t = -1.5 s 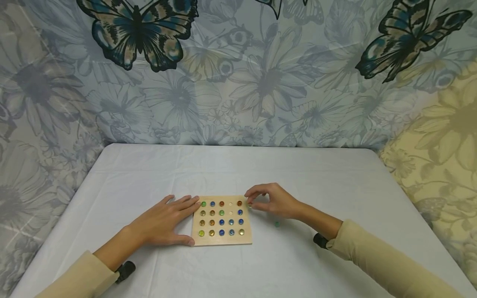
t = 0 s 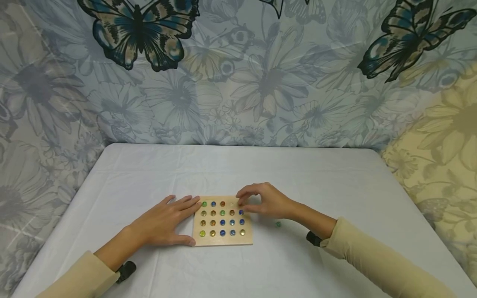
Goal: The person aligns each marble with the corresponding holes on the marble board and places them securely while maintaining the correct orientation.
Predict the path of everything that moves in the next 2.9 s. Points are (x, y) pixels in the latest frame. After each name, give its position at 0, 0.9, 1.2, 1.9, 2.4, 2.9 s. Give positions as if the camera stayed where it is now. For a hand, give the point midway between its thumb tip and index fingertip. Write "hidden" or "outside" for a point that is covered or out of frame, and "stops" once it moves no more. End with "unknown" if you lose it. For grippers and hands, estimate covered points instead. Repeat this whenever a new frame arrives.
right hand: (245, 206) (280, 219) stops

